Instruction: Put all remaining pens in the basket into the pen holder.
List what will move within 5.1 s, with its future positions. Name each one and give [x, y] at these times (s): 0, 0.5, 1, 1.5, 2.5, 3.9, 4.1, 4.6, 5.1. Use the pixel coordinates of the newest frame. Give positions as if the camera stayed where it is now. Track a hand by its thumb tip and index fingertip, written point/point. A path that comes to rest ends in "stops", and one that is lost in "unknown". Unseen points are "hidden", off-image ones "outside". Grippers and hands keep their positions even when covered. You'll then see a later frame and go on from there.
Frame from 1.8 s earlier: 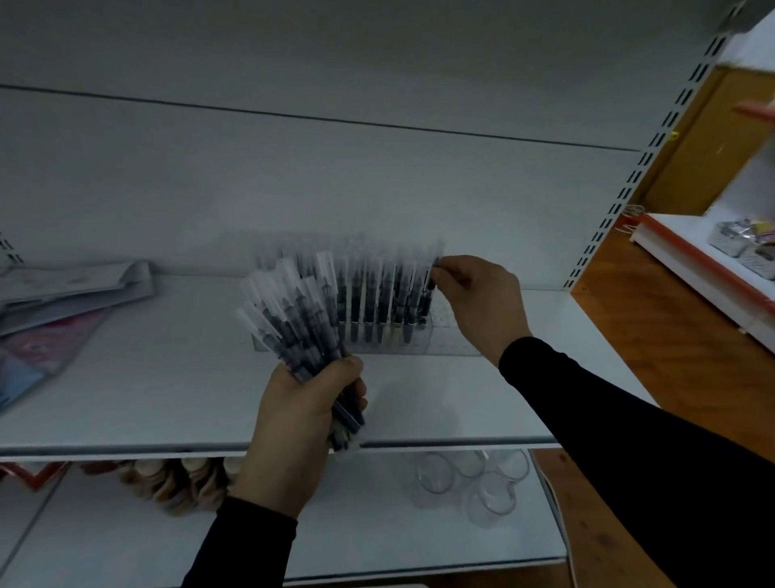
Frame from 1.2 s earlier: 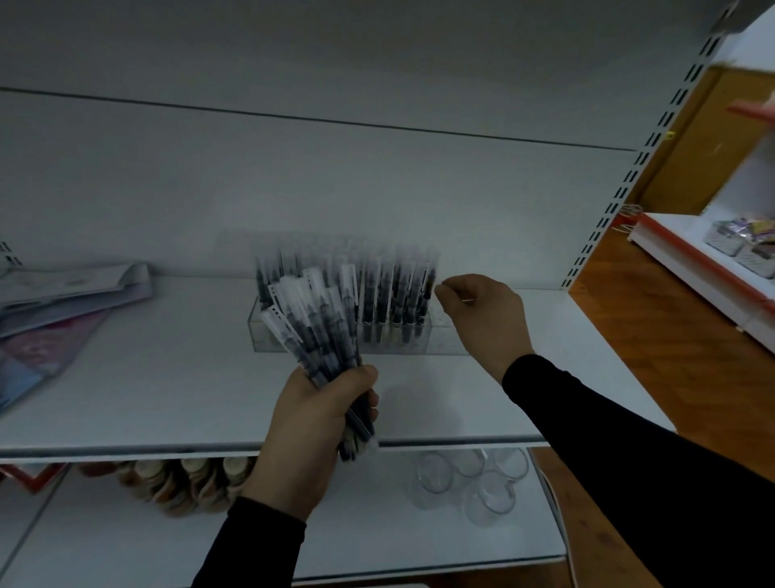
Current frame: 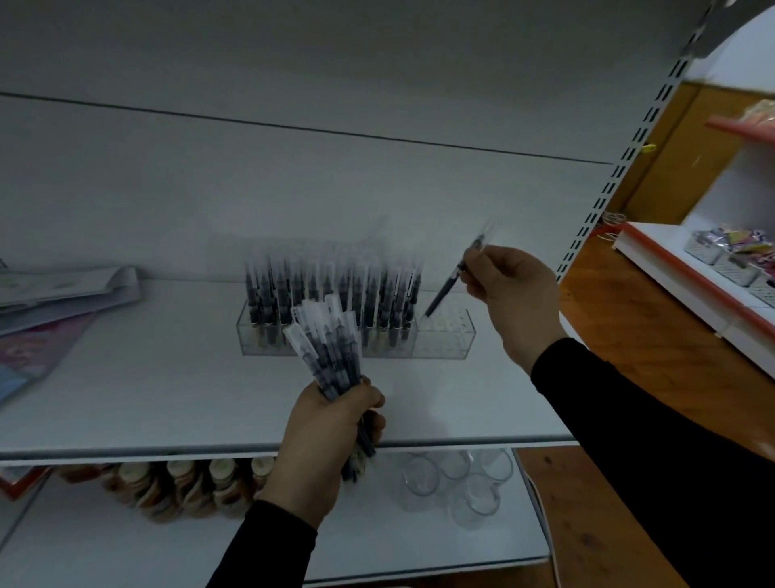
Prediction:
bunch of black pens with clear caps: [338, 373] [323, 368] [321, 370] [324, 370] [361, 374] [340, 367] [341, 368] [371, 380] [359, 372]
black pen with clear cap: [457, 273] [425, 280] [413, 303] hidden hidden hidden hidden hidden hidden
black pen with clear cap: hidden hidden hidden hidden [410, 352] [424, 292] stops
black pen with clear cap: hidden hidden hidden hidden hidden hidden hidden [397, 365] [415, 362]
left hand: [378, 389]/[371, 390] [364, 382]/[357, 381] [364, 382]/[357, 382] [367, 384]/[360, 381] [403, 392]/[407, 388] [376, 381]/[375, 386] [377, 382]/[377, 387] [407, 398]/[403, 394] [393, 385]/[398, 390]
right hand: [471, 253]/[465, 262] [432, 264]/[437, 265] [421, 286]/[421, 286] [422, 301]/[420, 302] [420, 324]/[416, 330] [434, 266]/[429, 271] [435, 269]/[428, 276] [415, 323]/[412, 335] [428, 323]/[422, 330]

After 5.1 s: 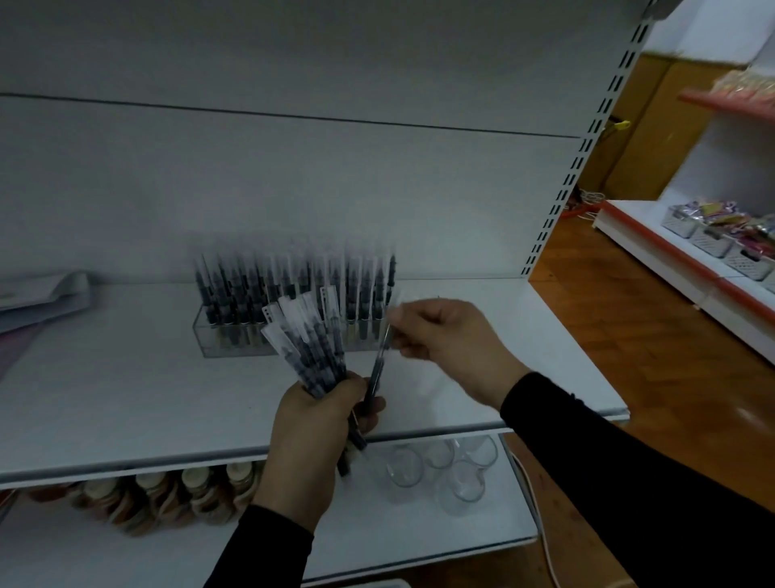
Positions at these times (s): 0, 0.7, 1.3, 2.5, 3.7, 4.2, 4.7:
bunch of black pens with clear caps: [322, 369] [306, 366] [299, 367] [346, 380] [324, 373] [320, 372] [326, 372]
black pen with clear cap: [381, 354] [411, 257] [394, 280] hidden hidden hidden hidden
black pen with clear cap: hidden hidden hidden [368, 353] [406, 273] [393, 295] [393, 296]
left hand: [360, 380]/[364, 384] [342, 378]/[345, 380] [338, 376]/[340, 380] [381, 394]/[381, 396] [360, 386]/[359, 386] [357, 387]/[355, 385] [366, 388]/[362, 387]
right hand: [392, 312]/[387, 320] [426, 229]/[423, 228] [402, 254]/[400, 252] [373, 326]/[369, 335] [420, 243]/[415, 243] [404, 274]/[398, 280] [405, 272]/[401, 277]

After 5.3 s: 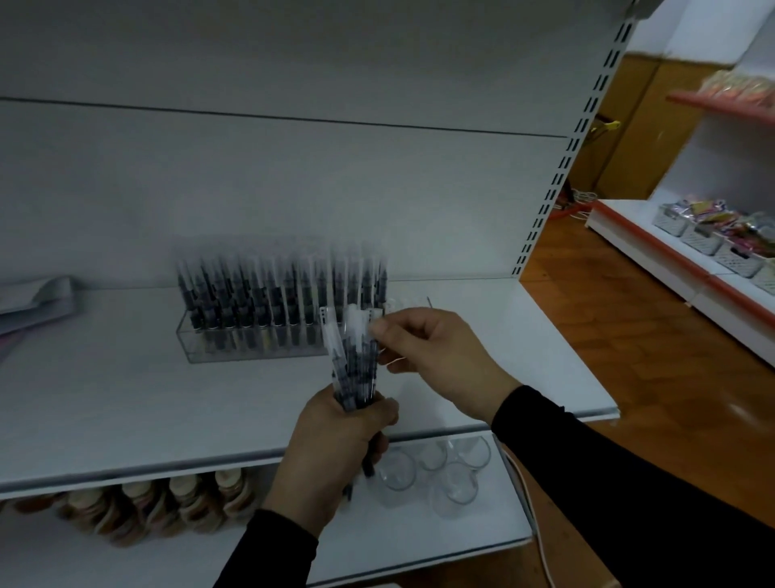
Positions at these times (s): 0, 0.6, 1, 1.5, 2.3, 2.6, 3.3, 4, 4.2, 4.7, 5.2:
bunch of black pens with clear caps: [354, 384] [344, 377] [334, 368] [327, 366] [333, 368] [341, 371] [362, 377] [338, 372] stops
black pen with clear cap: [373, 358] [439, 262] [409, 254] [394, 277] [393, 285] [392, 286] [392, 286] hidden hidden hidden hidden
black pen with clear cap: hidden hidden hidden hidden hidden hidden [394, 348] [421, 258] [408, 264] [395, 282] [393, 290]
left hand: [392, 401]/[386, 413] [381, 389]/[379, 403] [369, 382]/[369, 397] [364, 381]/[365, 395] [370, 384]/[369, 397] [379, 383]/[373, 403] [401, 379]/[384, 402] [372, 375]/[363, 405] [368, 373]/[359, 403] stops
right hand: [375, 325]/[372, 336] [466, 222]/[453, 231] [428, 216]/[414, 231] [403, 239]/[397, 240] [403, 256]/[398, 267] [406, 273]/[403, 285] [399, 311]/[399, 331] [442, 223]/[429, 231] [421, 229]/[411, 237] [407, 244]/[414, 270] [403, 270]/[402, 267]

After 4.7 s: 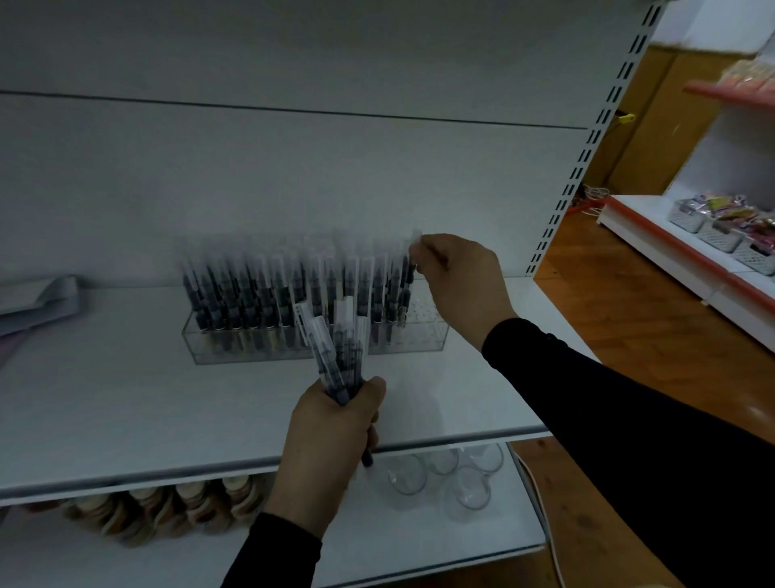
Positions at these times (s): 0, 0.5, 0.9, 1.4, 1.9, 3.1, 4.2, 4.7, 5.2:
bunch of black pens with clear caps: [341, 375] [345, 375] [360, 384] [373, 388] [358, 384] [350, 380] [375, 392] [378, 392] [353, 375]
black pen with clear cap: hidden hidden [378, 367] [416, 341] [449, 259] [412, 285] hidden hidden hidden
black pen with clear cap: hidden hidden hidden hidden hidden hidden [401, 379] [445, 287] [443, 249]
left hand: [377, 377]/[369, 405] [380, 376]/[366, 409] [393, 388]/[382, 416] [408, 382]/[401, 421] [391, 380]/[388, 404] [382, 376]/[385, 401] [415, 394]/[400, 434] [410, 395]/[406, 429] [391, 372]/[397, 392]
right hand: [420, 242]/[426, 269] [415, 269]/[414, 266] [387, 331]/[383, 342] [430, 297]/[427, 307] [480, 224]/[474, 227] [425, 255]/[421, 256] [398, 342]/[398, 355] [481, 243]/[470, 256] [469, 210]/[458, 215]

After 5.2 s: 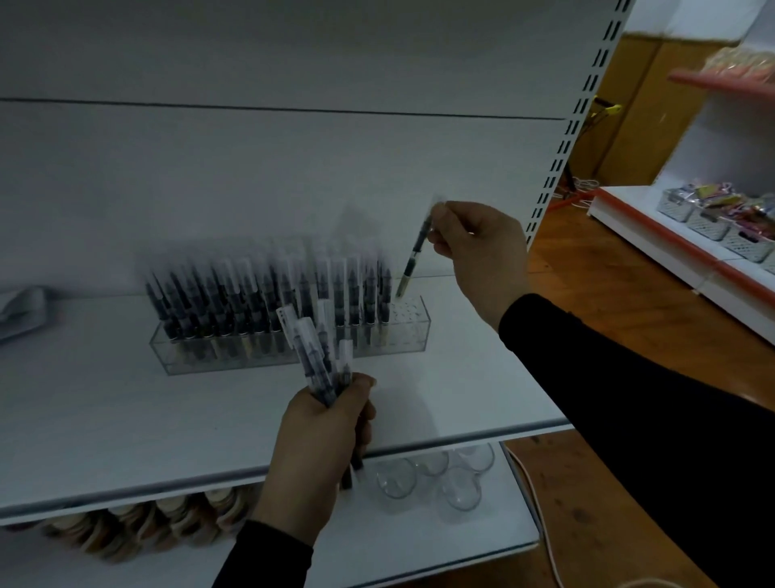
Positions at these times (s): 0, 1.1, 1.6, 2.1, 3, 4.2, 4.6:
black pen with clear cap: [418, 247] [400, 264] [393, 277] hidden hidden hidden hidden
black pen with clear cap: hidden hidden hidden hidden [392, 336] [400, 279] [399, 281]
left hand: [366, 376]/[373, 397] [356, 372]/[366, 387] [358, 372]/[366, 387] [361, 384]/[367, 369] [371, 375]/[385, 376] [346, 375]/[361, 380] [348, 375]/[363, 381]
right hand: [442, 207]/[431, 212] [411, 228]/[403, 247] [402, 239]/[398, 254] [403, 273]/[403, 298] [409, 281]/[402, 288] [410, 243]/[407, 244] [410, 244]/[406, 248]

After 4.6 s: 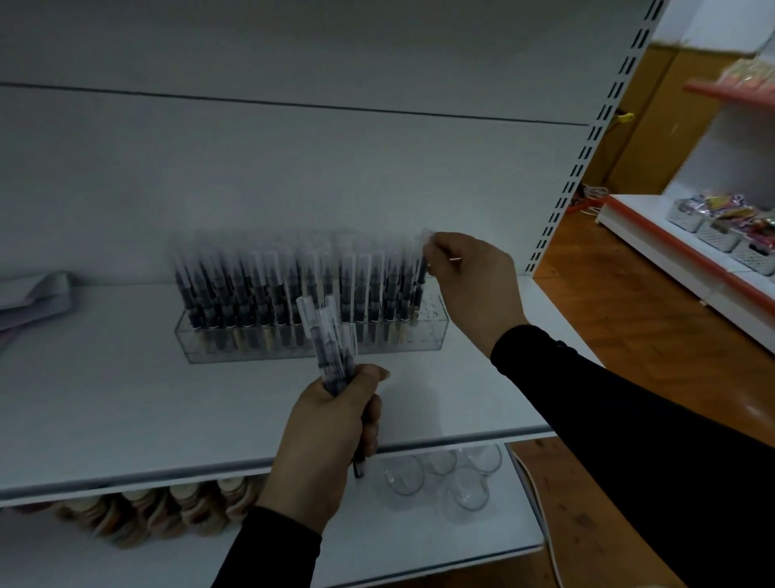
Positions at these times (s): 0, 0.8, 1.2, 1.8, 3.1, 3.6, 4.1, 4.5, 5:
bunch of black pens with clear caps: [337, 372] [352, 374] [376, 379] [348, 372] [357, 360] [393, 365] [352, 347] [356, 338] [349, 337]
black pen with clear cap: hidden hidden [392, 377] [453, 258] hidden hidden hidden hidden hidden
black pen with clear cap: hidden hidden hidden hidden hidden [415, 350] [472, 252] [447, 252] [433, 282]
left hand: [371, 369]/[385, 376] [389, 374]/[392, 385] [413, 385]/[428, 392] [384, 368]/[400, 384] [376, 348]/[391, 375] [412, 356]/[439, 380] [371, 342]/[390, 361] [364, 339]/[391, 356] [357, 339]/[387, 356]
right hand: [434, 243]/[428, 247] [422, 282]/[416, 301] [388, 339]/[387, 356] [481, 214]/[471, 217] [435, 294]/[432, 316] [423, 321]/[410, 337] [503, 213]/[485, 227] [468, 216]/[460, 241] [448, 252]/[441, 265]

